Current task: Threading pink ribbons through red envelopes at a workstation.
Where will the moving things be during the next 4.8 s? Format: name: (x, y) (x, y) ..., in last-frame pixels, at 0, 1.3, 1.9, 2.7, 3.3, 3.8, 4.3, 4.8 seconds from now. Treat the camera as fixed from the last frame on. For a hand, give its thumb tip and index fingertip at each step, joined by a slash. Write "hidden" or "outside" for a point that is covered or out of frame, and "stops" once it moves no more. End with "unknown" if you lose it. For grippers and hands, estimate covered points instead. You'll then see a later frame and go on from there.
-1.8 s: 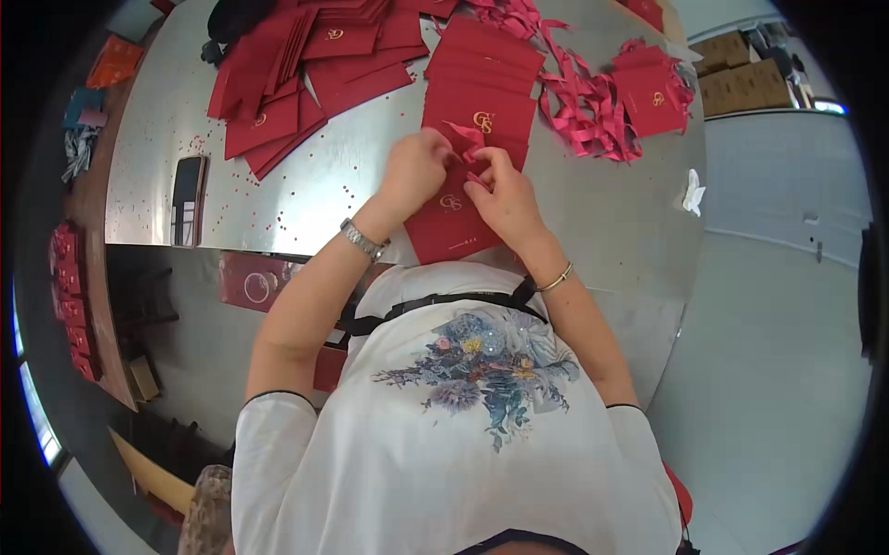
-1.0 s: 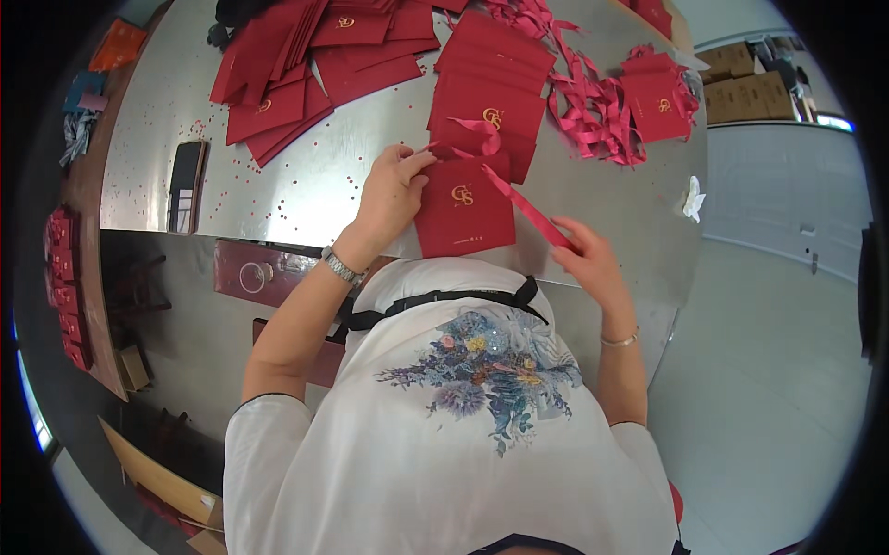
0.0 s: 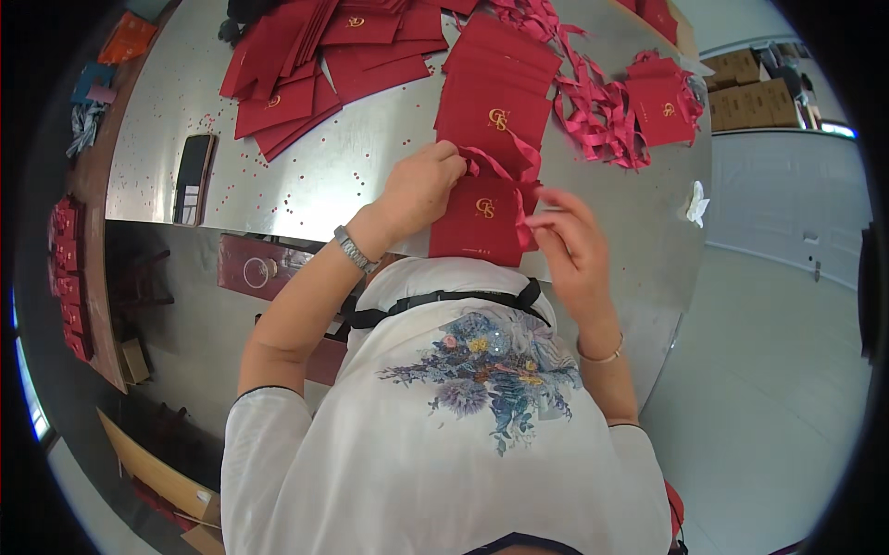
red envelope with gold logo: (479, 218) (468, 228) stops
pink ribbon: (524, 222) (471, 205) (475, 218) (473, 211) (465, 181) (480, 183) (480, 178) (470, 169)
right hand: (544, 227)/(534, 216) (474, 193)/(475, 194) (473, 191)/(477, 190) (472, 184)/(473, 184) (465, 187)/(469, 184) (470, 186)/(471, 186) (470, 181)/(472, 184) (459, 179)/(468, 179)

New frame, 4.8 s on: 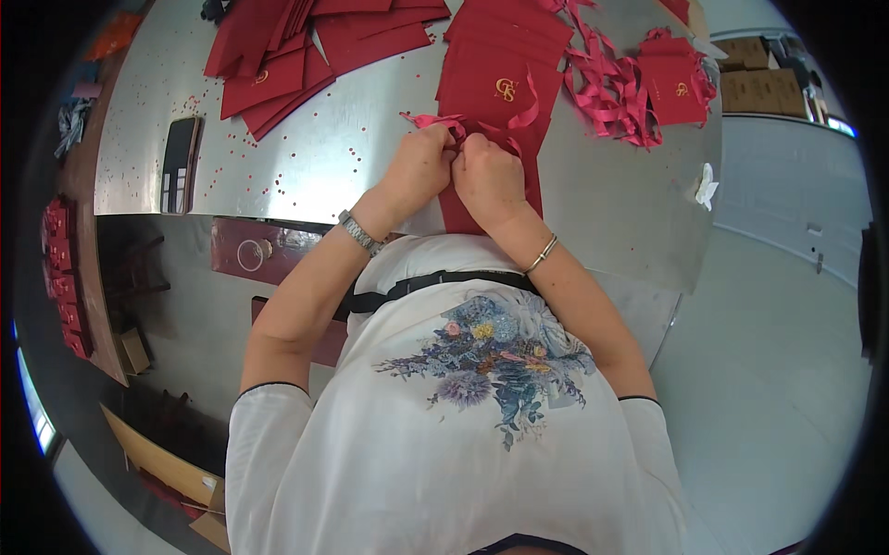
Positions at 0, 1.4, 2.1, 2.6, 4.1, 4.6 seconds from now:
red envelope with gold logo: (469, 201) (482, 190) (487, 182) (491, 182) (689, 96) (674, 92)
pink ribbon: (472, 142) (450, 122) (439, 115) (476, 142) (719, 86) (703, 90)
left hand: (451, 152)/(448, 145) (417, 84)/(418, 83) (397, 50)/(394, 44) (471, 115)/(477, 116) (423, 161)/(428, 144) (479, 89)/(492, 57)
right hand: (460, 153)/(470, 152) (472, 173)/(478, 148) (509, 208)/(523, 170) (509, 208)/(522, 170) (704, 134)/(705, 133) (568, 115)/(571, 113)

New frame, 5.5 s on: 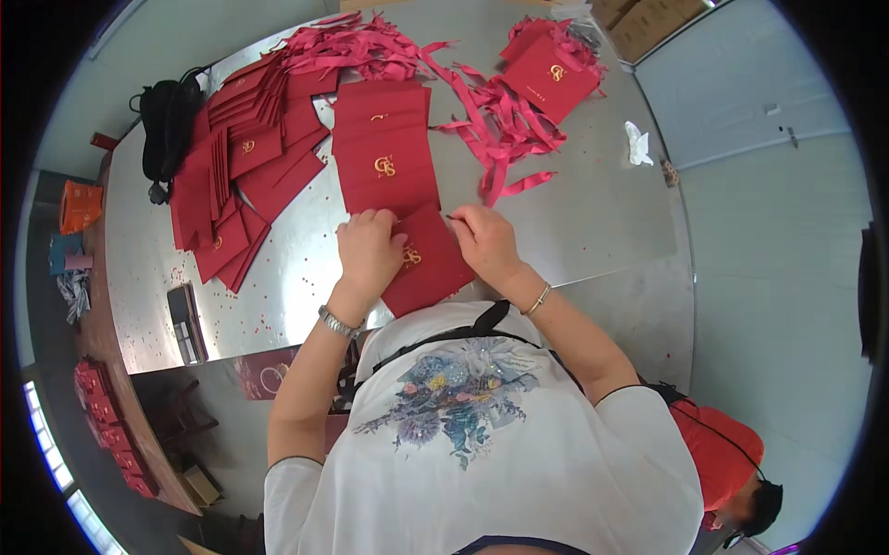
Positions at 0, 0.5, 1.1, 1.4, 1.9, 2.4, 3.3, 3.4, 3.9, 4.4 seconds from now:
pink ribbon: (493, 185) (490, 204) (485, 204) (485, 202) (483, 197) (480, 194) (422, 225) (421, 220) (456, 237) (451, 231)
left hand: (399, 237)/(392, 227) (414, 239)/(417, 227) (409, 237)/(417, 224) (411, 239)/(417, 225) (415, 240)/(417, 228) (407, 220)/(414, 217) (362, 201)/(367, 208) (355, 200)/(356, 203) (391, 259)/(389, 246) (379, 249)/(378, 241)
right hand: (454, 223)/(457, 219) (437, 240)/(441, 234) (434, 239)/(436, 232) (430, 234)/(432, 229) (428, 236)/(430, 230) (419, 239)/(423, 217) (437, 248)/(436, 226) (437, 247)/(436, 224) (476, 254)/(465, 219) (530, 272)/(519, 244)

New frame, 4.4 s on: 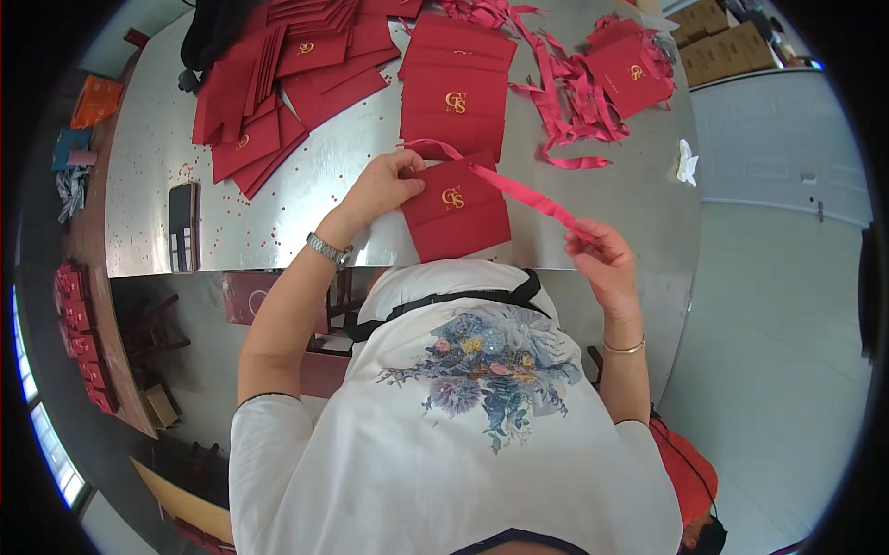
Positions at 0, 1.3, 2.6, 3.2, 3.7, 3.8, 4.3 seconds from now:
pink ribbon: (507, 186) (464, 161) (464, 156) (473, 158) (475, 159) (476, 159) (461, 178)
left hand: (419, 187)/(420, 179) (416, 196)/(425, 182) (419, 187)/(418, 179) (421, 181)/(431, 175) (429, 186)/(433, 183) (420, 173)/(422, 171) (400, 165)/(398, 165)
right hand: (576, 249)/(572, 217) (438, 200)/(443, 200) (430, 187)/(436, 193) (431, 195)/(443, 182) (432, 200)/(448, 186) (435, 202)/(450, 189) (482, 188)/(483, 171)

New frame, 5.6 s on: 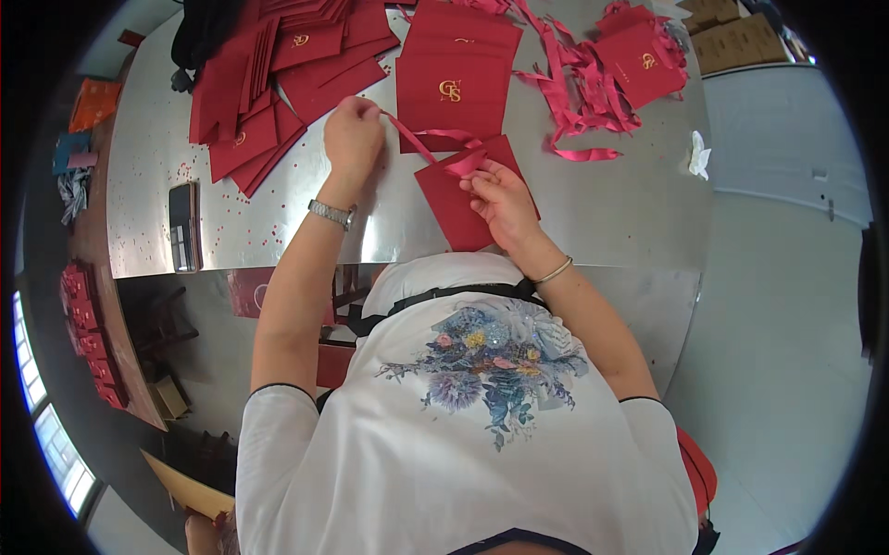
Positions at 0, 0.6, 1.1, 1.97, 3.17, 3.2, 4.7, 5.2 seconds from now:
red envelope with gold logo: (468, 197) (468, 197) (467, 197) (479, 197) (445, 204) (446, 204) (437, 224) (434, 216)
pink ribbon: (463, 164) (463, 160) (465, 165) (461, 163) (469, 125) (470, 126) (466, 136) (458, 137)
pink ribbon: (576, 155) (576, 155) (576, 155) (576, 155) (562, 201) (562, 201) (544, 198) (539, 205)
left hand: (376, 111)/(375, 110) (444, 137)/(450, 133) (438, 115)/(441, 114) (414, 195)/(426, 179) (441, 164)/(439, 155) (442, 165)/(439, 156) (443, 180)/(452, 166) (433, 175)/(439, 162)
right hand: (473, 177)/(471, 162) (477, 163)/(475, 165) (486, 161)/(480, 175) (520, 195)/(529, 178) (563, 215)/(567, 192) (562, 213)/(567, 188) (462, 174)/(464, 170) (457, 183)/(459, 181)

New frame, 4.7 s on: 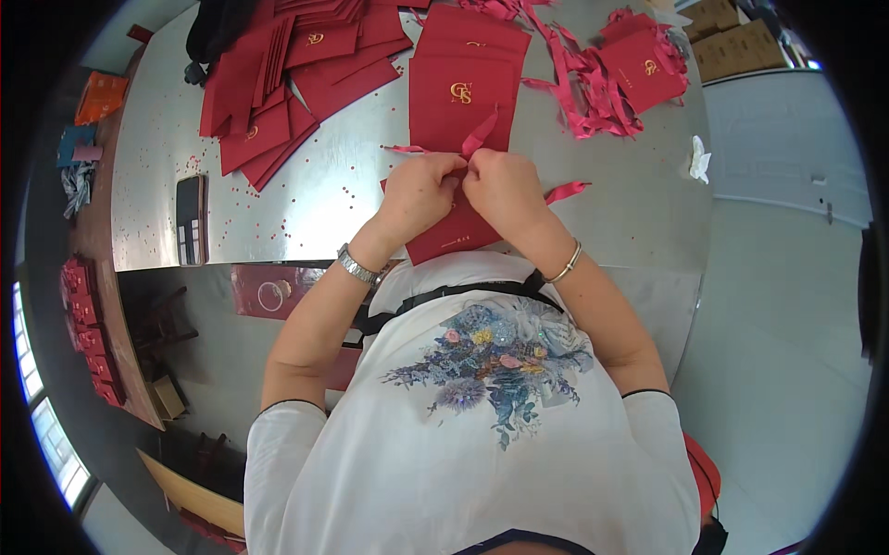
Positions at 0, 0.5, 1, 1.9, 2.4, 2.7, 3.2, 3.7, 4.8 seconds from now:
red envelope with gold logo: (447, 222) (443, 214) (442, 213) (447, 217) (442, 215) (443, 211) (443, 207) (433, 203) (428, 211)
pink ribbon: (476, 136) (468, 138) (468, 136) (472, 140) (468, 137) (471, 134) (473, 137) (447, 126) (452, 129)
pink ribbon: (553, 196) (547, 202) (542, 202) (536, 200) (542, 199) (468, 176) (478, 180) (492, 192) (442, 171)
left hand: (453, 179)/(462, 165) (443, 174)/(449, 162) (443, 178)/(451, 167) (449, 182)/(453, 166) (444, 170)/(447, 171) (424, 140)/(428, 141) (408, 185)/(412, 170) (396, 182)/(389, 177) (389, 203)/(394, 189)
right hand: (472, 174)/(473, 170) (467, 182)/(469, 180) (465, 174)/(466, 173) (460, 170)/(464, 169) (453, 180)/(462, 159) (460, 184)/(468, 155) (480, 186)/(477, 153) (566, 240)/(550, 221) (414, 202)/(419, 203)

